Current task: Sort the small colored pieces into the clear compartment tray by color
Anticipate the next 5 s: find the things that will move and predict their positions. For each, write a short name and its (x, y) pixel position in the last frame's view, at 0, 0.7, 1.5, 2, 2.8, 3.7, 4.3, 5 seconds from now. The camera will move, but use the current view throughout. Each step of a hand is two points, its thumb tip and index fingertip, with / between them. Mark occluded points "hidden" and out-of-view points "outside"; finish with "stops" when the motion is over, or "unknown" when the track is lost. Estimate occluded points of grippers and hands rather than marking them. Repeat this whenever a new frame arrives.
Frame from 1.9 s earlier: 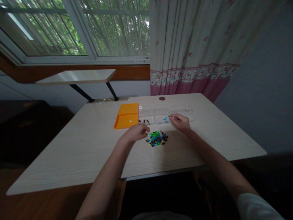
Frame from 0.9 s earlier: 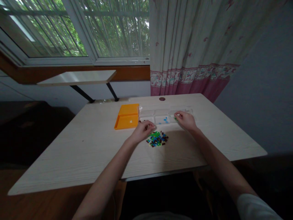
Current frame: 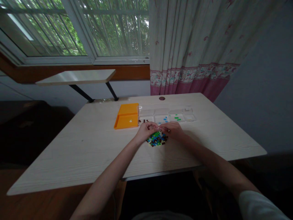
small brown piece: (158, 126) (158, 124) (139, 119) (139, 121) hidden hidden hidden hidden
small brown piece: hidden hidden hidden (160, 128) (152, 121) (145, 120) hidden hidden
small brown piece: hidden hidden hidden hidden hidden hidden (159, 128) (150, 121)
left hand: (160, 129)/(158, 128) (157, 127)/(156, 126) (138, 120)/(138, 120) (158, 131)/(158, 130) (150, 123)/(151, 122) (145, 120)/(144, 121) (158, 130)/(157, 129) (151, 123)/(150, 122)
right hand: (160, 129)/(159, 128) (164, 131)/(160, 131) (163, 129)/(161, 130) (160, 128)/(160, 129) (161, 134)/(162, 133) (161, 131)/(162, 132) (159, 126)/(160, 129) (164, 132)/(164, 133)

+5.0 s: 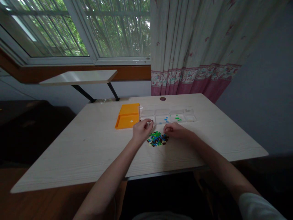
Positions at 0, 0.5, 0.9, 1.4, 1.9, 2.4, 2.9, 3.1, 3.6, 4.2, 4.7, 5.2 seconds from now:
small brown piece: (152, 121) (150, 119) (144, 119) hidden hidden hidden hidden hidden hidden hidden hidden hidden
small blue piece: hidden hidden hidden (161, 132) (160, 130) (168, 118) (167, 118) (168, 116) (167, 119) hidden hidden hidden
small brown piece: hidden hidden hidden hidden hidden hidden hidden hidden hidden (159, 129) (159, 127) (153, 121)
left hand: (153, 124)/(151, 122) (151, 122)/(150, 121) (146, 120)/(144, 120) (160, 133)/(160, 131) (159, 132)/(159, 130) (152, 132)/(154, 132) (151, 133)/(154, 133) (151, 133)/(154, 133) (153, 130)/(155, 130) (156, 131)/(157, 131) (158, 129)/(158, 128) (152, 123)/(152, 122)
right hand: (165, 132)/(165, 133) (165, 132)/(164, 132) (167, 133)/(164, 132) (162, 133)/(161, 132) (161, 132)/(161, 130) (169, 121)/(168, 118) (169, 120)/(169, 118) (169, 119)/(170, 117) (163, 126)/(162, 124) (160, 132)/(160, 130) (161, 129)/(160, 128) (169, 133)/(167, 133)

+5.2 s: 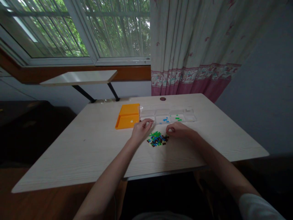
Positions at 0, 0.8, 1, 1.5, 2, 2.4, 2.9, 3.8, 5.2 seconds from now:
small brown piece: (153, 121) (141, 117) (143, 121) hidden hidden hidden hidden hidden hidden
small green piece: hidden hidden hidden hidden (160, 128) (160, 129) (168, 118) (179, 113) hidden
left hand: (152, 123)/(152, 122) (141, 119)/(139, 119) (141, 119)/(140, 118) (158, 130)/(159, 128) (158, 130)/(158, 129) (158, 130)/(158, 130) (148, 131)/(149, 131) (148, 136)/(150, 136) (154, 131)/(153, 131)
right hand: (169, 133)/(167, 133) (168, 134)/(167, 134) (167, 133)/(166, 133) (162, 130)/(161, 131) (161, 128)/(160, 130) (160, 130)/(161, 129) (169, 121)/(168, 120) (180, 115)/(180, 114) (162, 127)/(161, 127)

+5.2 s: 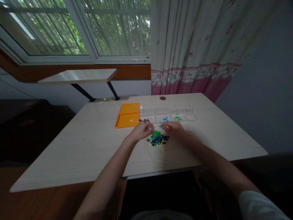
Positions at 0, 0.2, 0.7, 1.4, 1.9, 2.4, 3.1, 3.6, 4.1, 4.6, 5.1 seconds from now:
small green piece: (160, 126) (166, 119) (171, 114) hidden hidden hidden hidden hidden hidden hidden hidden
small green piece: hidden hidden hidden hidden (157, 129) (164, 121) (174, 115) hidden hidden hidden hidden
right hand: (162, 127)/(161, 126) (167, 121)/(167, 120) (174, 116)/(173, 115) (169, 120)/(169, 120) (159, 131)/(159, 130) (165, 121)/(165, 121) (176, 116)/(174, 115) (185, 115)/(185, 114) (165, 125)/(164, 125) (161, 129)/(160, 129) (159, 131)/(159, 130)

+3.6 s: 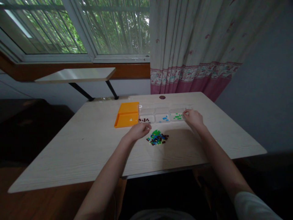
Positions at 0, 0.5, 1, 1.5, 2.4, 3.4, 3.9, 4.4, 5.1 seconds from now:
small pale piece: hidden hidden hidden (157, 128) (166, 117) (191, 114) hidden hidden hidden
small green piece: hidden hidden hidden hidden hidden hidden hidden (157, 128) (164, 119)
left hand: (149, 130)/(150, 129) (149, 130)/(149, 131) (150, 131)/(151, 130) (154, 129)/(155, 129) (152, 131)/(157, 130) (150, 129)/(153, 127) (151, 130)/(152, 129) (155, 128)/(155, 128) (153, 129)/(154, 129)
right hand: (184, 114)/(185, 113) (164, 124)/(164, 124) (160, 128)/(160, 128) (159, 130)/(159, 129) (168, 119)/(167, 119) (194, 113)/(194, 114) (172, 119)/(171, 118) (160, 130)/(158, 126) (164, 123)/(163, 121)

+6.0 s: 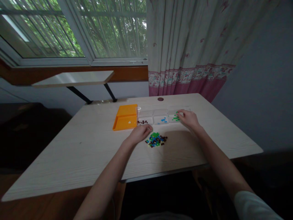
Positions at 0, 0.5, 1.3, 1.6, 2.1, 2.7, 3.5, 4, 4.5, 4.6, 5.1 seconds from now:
small green piece: hidden hidden (155, 130) (157, 128) (168, 117) (168, 117) hidden hidden hidden hidden hidden
small green piece: hidden hidden hidden hidden hidden hidden hidden (157, 129) (166, 118) (166, 119) (172, 114)
left hand: (150, 130)/(151, 130) (150, 130)/(151, 130) (155, 132)/(155, 131) (155, 131)/(155, 129) (151, 133)/(155, 133) (151, 133)/(153, 133) (155, 129)/(155, 131) (156, 130)/(156, 133) (155, 135)/(155, 135) (155, 135)/(155, 134) (154, 132)/(155, 132)
right hand: (178, 114)/(178, 112) (179, 114)/(179, 113) (158, 132)/(157, 130) (158, 130)/(157, 129) (170, 119)/(169, 118) (170, 118)/(169, 117) (161, 128)/(160, 126) (159, 131)/(158, 130) (167, 120)/(167, 119) (167, 120)/(167, 119) (173, 115)/(173, 114)

